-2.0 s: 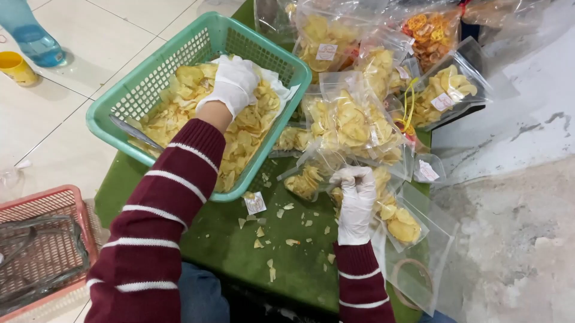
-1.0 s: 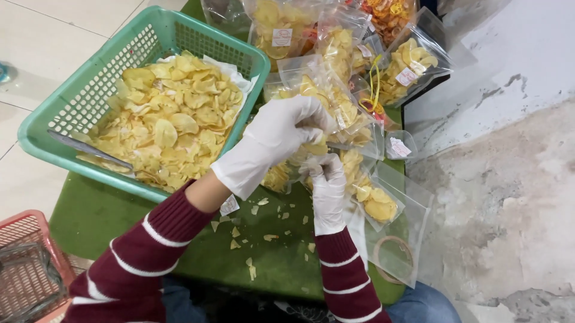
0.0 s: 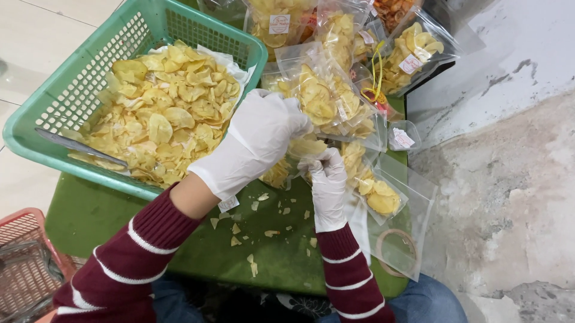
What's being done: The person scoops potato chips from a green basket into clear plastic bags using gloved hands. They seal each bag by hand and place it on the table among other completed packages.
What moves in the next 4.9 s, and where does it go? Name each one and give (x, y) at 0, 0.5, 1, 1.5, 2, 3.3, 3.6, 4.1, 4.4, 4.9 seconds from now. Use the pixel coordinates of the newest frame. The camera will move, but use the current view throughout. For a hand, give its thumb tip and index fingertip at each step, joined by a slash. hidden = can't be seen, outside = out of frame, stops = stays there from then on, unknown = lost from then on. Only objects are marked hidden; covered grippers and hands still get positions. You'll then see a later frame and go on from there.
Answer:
partly filled clear bag of chips: (284, 168) (288, 164) (291, 168) (285, 166) (286, 165) (291, 162) (291, 166) (299, 167) (302, 172) (301, 166)
left hand: (299, 138)/(295, 131) (309, 134)/(308, 112) (298, 157)/(291, 144) (268, 114)/(268, 89) (225, 99)/(243, 76) (305, 126)/(304, 116) (298, 138)/(300, 136) (302, 160)/(297, 155) (305, 164)/(300, 161) (297, 150)/(291, 154)
right hand: (313, 154)/(315, 159) (313, 151)/(315, 157) (316, 157)/(314, 163) (313, 156)/(312, 162) (316, 159)/(315, 161) (315, 156)/(311, 160) (316, 156)/(314, 161) (318, 160)/(316, 164) (323, 157)/(320, 168) (324, 158)/(323, 166)

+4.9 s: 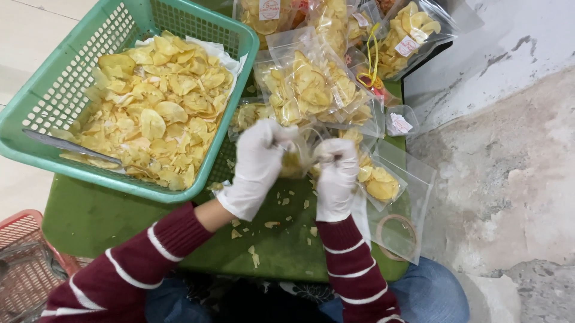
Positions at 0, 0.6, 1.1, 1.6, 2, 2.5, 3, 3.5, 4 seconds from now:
partly filled clear bag of chips: (297, 155) (287, 154) (292, 147) (300, 146) (304, 143) (306, 141) (301, 139) (291, 149) (298, 146)
left hand: (293, 139)/(287, 143) (288, 149)/(277, 145) (288, 156)/(273, 152) (295, 163)/(281, 161) (294, 155)/(277, 152) (292, 147)/(273, 146) (290, 143)/(277, 141) (287, 145)/(271, 147) (293, 146)/(280, 144)
right hand: (321, 145)/(319, 153) (304, 150)/(305, 138) (293, 153)/(311, 147) (299, 160)/(313, 156) (305, 156)/(321, 154) (312, 148)/(328, 147) (308, 146)/(323, 145) (309, 144)/(315, 144) (309, 142)/(316, 146)

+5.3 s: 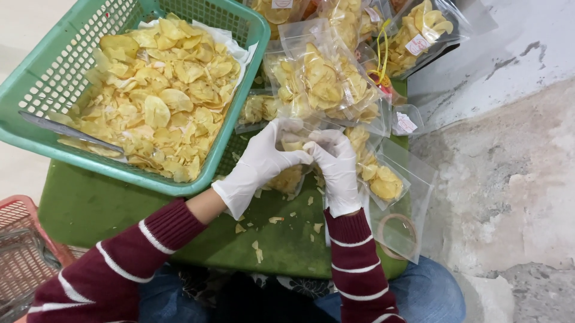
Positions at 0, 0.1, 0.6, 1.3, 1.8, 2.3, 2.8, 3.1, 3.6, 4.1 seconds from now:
left hand: (316, 153)/(301, 124) (313, 153)/(302, 126) (301, 132)/(298, 122) (298, 137)/(281, 138) (295, 143)/(280, 144) (292, 140)/(285, 141) (224, 58)/outside (220, 75)/(214, 63) (229, 83)/(223, 66) (216, 56)/(214, 55)
right hand: (305, 143)/(314, 134) (305, 140)/(314, 128) (305, 139)/(315, 128) (307, 138)/(318, 135) (303, 142)/(311, 145) (302, 143)/(311, 150) (308, 144)/(314, 146) (310, 146)/(314, 149) stops

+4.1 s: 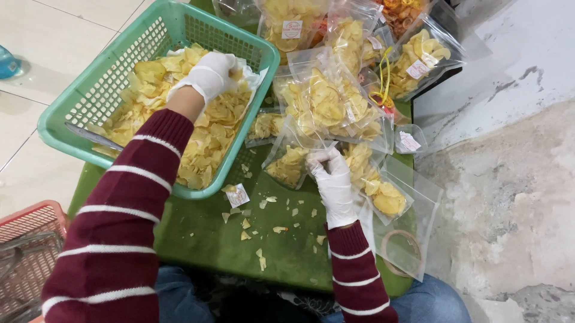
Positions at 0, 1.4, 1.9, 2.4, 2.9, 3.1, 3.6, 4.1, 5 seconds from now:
partly filled clear bag of chips: (293, 159) (291, 161) (291, 162) (292, 161) (290, 167) (291, 166) (306, 154) (308, 154) (299, 179)
handful of potato chips: (234, 74) (312, 124) (309, 134) (310, 132) hidden hidden hidden hidden hidden
left hand: (231, 78)/(229, 77) (313, 128)/(314, 115) (314, 132)/(313, 126) (316, 115)/(327, 109) (317, 138)/(325, 136) (305, 139)/(307, 135) (297, 141)/(292, 146) (302, 144)/(297, 139) (320, 153)/(312, 139)
right hand: (309, 159)/(313, 160) (307, 157)/(312, 159) (303, 160)/(311, 161) (302, 161)/(309, 162) (304, 160)/(310, 161) (305, 161)/(313, 161) (312, 153)/(325, 159) (323, 158)/(330, 153) (323, 149)/(324, 149)

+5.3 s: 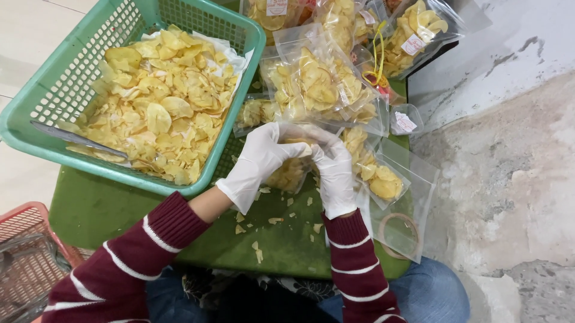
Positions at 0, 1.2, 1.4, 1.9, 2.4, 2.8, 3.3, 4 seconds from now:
partly filled clear bag of chips: (293, 162) (294, 168) (294, 168) (299, 157) (301, 145) (288, 147) (280, 151) (280, 152)
left hand: (315, 148)/(306, 132) (304, 149)/(298, 141) (301, 149)/(295, 141) (302, 134)/(307, 131) (284, 124)/(288, 102) (269, 91)/(257, 52) (191, 62)/(180, 31) (157, 84)/(152, 81)
right hand: (307, 138)/(311, 128) (307, 141)/(308, 142) (308, 142)/(308, 144) (319, 136)/(318, 145) (336, 141)/(331, 143) (331, 147)/(321, 149) (313, 146)/(309, 152) (314, 145)/(309, 151)

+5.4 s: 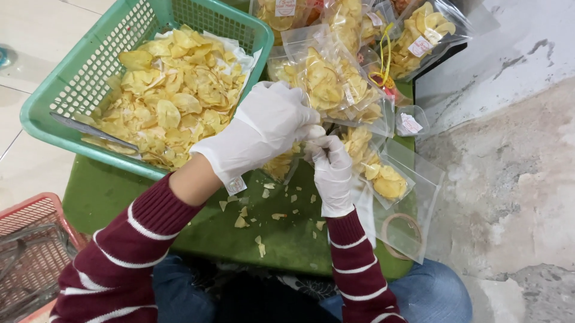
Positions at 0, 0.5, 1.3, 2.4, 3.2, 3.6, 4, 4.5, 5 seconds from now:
partly filled clear bag of chips: (284, 160) (289, 138) stops
small broken chip pieces: hidden hidden hidden (247, 196) (273, 190) (272, 190) (268, 191) (275, 194) hidden
left hand: (305, 132)/(304, 128) (291, 124)/(282, 119) (281, 126)/(276, 122) (276, 125)/(279, 120) (274, 124)/(278, 121) (275, 125)/(276, 123) (276, 127)/(278, 122) (280, 127)/(277, 122) (275, 123)/(258, 126)
right hand: (313, 143)/(311, 148) (322, 160)/(341, 134) (270, 187)/(260, 185) (247, 207)/(250, 183) (280, 188)/(280, 180) (265, 203)/(266, 176) (263, 191)/(261, 182) (265, 198)/(270, 194) (310, 106)/(316, 99)

